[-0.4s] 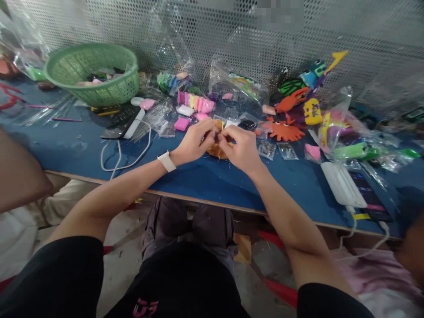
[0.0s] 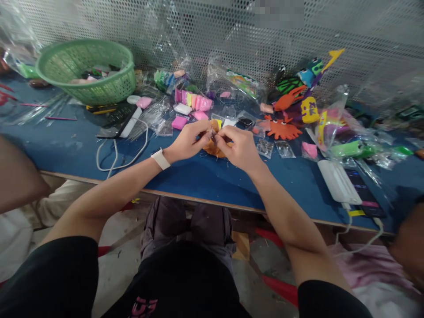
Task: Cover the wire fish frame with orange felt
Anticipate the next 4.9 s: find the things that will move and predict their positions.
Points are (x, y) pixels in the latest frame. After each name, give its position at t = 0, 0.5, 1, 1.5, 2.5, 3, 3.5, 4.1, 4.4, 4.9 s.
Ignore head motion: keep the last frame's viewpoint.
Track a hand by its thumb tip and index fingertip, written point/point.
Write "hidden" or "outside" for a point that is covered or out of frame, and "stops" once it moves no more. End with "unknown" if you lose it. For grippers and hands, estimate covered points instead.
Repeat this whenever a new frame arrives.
small lump of orange clay: (214, 127) (213, 131) (216, 127) (215, 131) (214, 142) (216, 133) (219, 131) (213, 127) (210, 128) (206, 133)
left hand: (209, 133)/(203, 139) (208, 136)/(202, 140) (210, 138)/(202, 141) (209, 137)/(201, 142) (219, 134)/(203, 146) (213, 130)/(199, 142) (220, 147)/(215, 137) (215, 139)/(213, 124) (214, 135)/(212, 127) (212, 142)/(210, 133)
right hand: (214, 136)/(219, 145) (215, 138)/(217, 146) (215, 137)/(221, 146) (212, 137)/(219, 147) (216, 134)/(217, 144) (217, 135)/(213, 135) (225, 133)/(216, 134) (227, 140)/(225, 126) (217, 146)/(217, 128) (211, 155)/(207, 128)

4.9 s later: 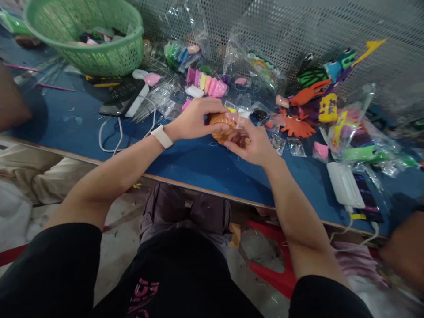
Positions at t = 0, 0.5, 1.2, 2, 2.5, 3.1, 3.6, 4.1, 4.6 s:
small lump of orange clay: (222, 120) (215, 107) outside (230, 28) (230, 37) (227, 35) (215, 64) (223, 54) (237, 65)
small clear plastic bag: (227, 119) (219, 106) outside (233, 29) (234, 37) (228, 32) (212, 55) (198, 49) (210, 47)
left hand: (232, 131)/(226, 121) (205, 72)/(228, 98) outside outside (231, 5)/(237, 8) outside/(230, 9) (206, 27)/(217, 15) (183, 29)/(189, 16) (198, 23)/(202, 19)
right hand: (223, 145)/(223, 115) (214, 139)/(217, 104) (238, 51)/outside (228, 72)/(227, 23) (227, 82)/(227, 27) (213, 89)/(220, 40) (210, 80)/(212, 63) (225, 63)/(226, 63) (242, 33)/(244, 47)

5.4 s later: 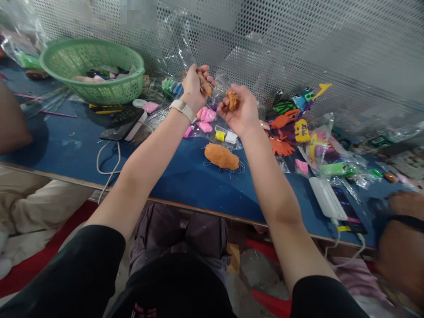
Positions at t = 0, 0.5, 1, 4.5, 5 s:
small lump of orange clay: (232, 101) (208, 89) (212, 87) (226, 93) (231, 87)
small clear plastic bag: (205, 86) (205, 85) (210, 78) (222, 88) (228, 83)
left hand: (194, 64)/(202, 64) (194, 60)/(197, 58) (202, 49)/(205, 56) (202, 62)/(218, 76) (217, 53)/(224, 72)
right hand: (226, 79)/(218, 98) (219, 86)/(212, 100) (210, 92)/(211, 97) (216, 95)/(219, 90) (229, 89)/(220, 84)

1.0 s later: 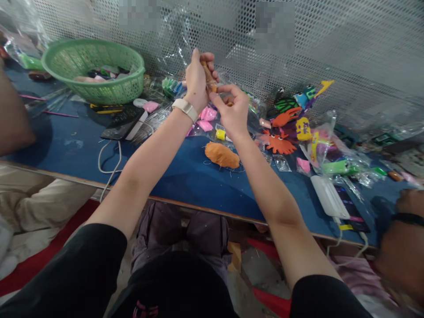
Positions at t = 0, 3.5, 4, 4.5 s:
small lump of orange clay: (212, 86) (226, 92) (231, 85) (233, 90)
small clear plastic bag: (209, 77) (222, 86) (228, 81) (229, 85)
left hand: (201, 47)/(205, 55) (202, 61)/(218, 74) (216, 51)/(223, 71) (216, 55)/(227, 75)
right hand: (209, 90)/(211, 96) (216, 94)/(219, 88) (229, 87)/(220, 82) unknown

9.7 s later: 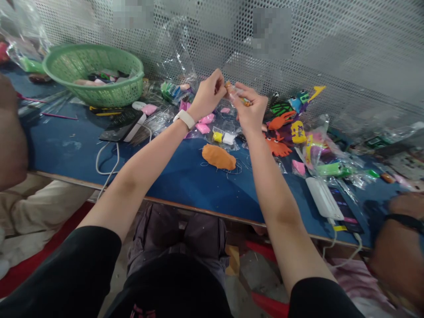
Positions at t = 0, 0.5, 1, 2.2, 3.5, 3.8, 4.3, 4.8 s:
small lump of orange clay: (237, 95) (237, 93) (222, 84) (238, 95) (259, 108) (227, 87) (229, 92) (240, 99)
small clear plastic bag: (231, 89) (234, 92) (223, 84) (231, 91) (218, 91) (228, 88) (229, 92) (228, 92)
left hand: (225, 90)/(219, 89) (236, 85)/(224, 92) (213, 75)/(206, 79) (224, 89)/(222, 92) (211, 80)/(208, 87) (219, 75)/(214, 85) (223, 79)/(215, 86) (227, 86)/(220, 92)

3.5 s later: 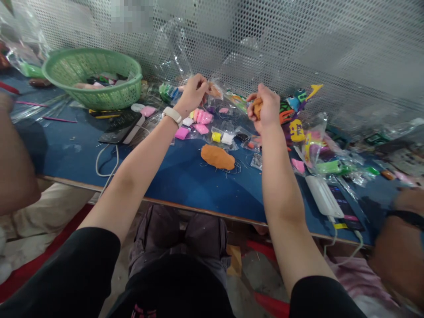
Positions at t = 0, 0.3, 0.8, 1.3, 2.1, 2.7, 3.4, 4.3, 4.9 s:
small lump of orange clay: (257, 107) (224, 87) (227, 92) (237, 99) (234, 100) (234, 102) (242, 108) (237, 110) (229, 115)
small clear plastic bag: (216, 91) (225, 88) (226, 92) (225, 92) (223, 98) (222, 98) (210, 90) (190, 92) (194, 92)
left hand: (209, 80)/(206, 88) (216, 75)/(211, 86) (220, 79)/(213, 86) (224, 86)/(218, 92) (216, 92)/(211, 96) (221, 73)/(211, 90) (208, 67)/(197, 82) (188, 79)/(184, 87) (194, 94)/(188, 93)
right hand: (259, 78)/(252, 96) (237, 94)/(233, 98) (235, 93)/(232, 93) (227, 98)/(226, 96) (229, 96)/(233, 104) (228, 98)/(233, 100) (226, 101)/(227, 101) (238, 91)/(236, 107) (233, 87)/(234, 110)

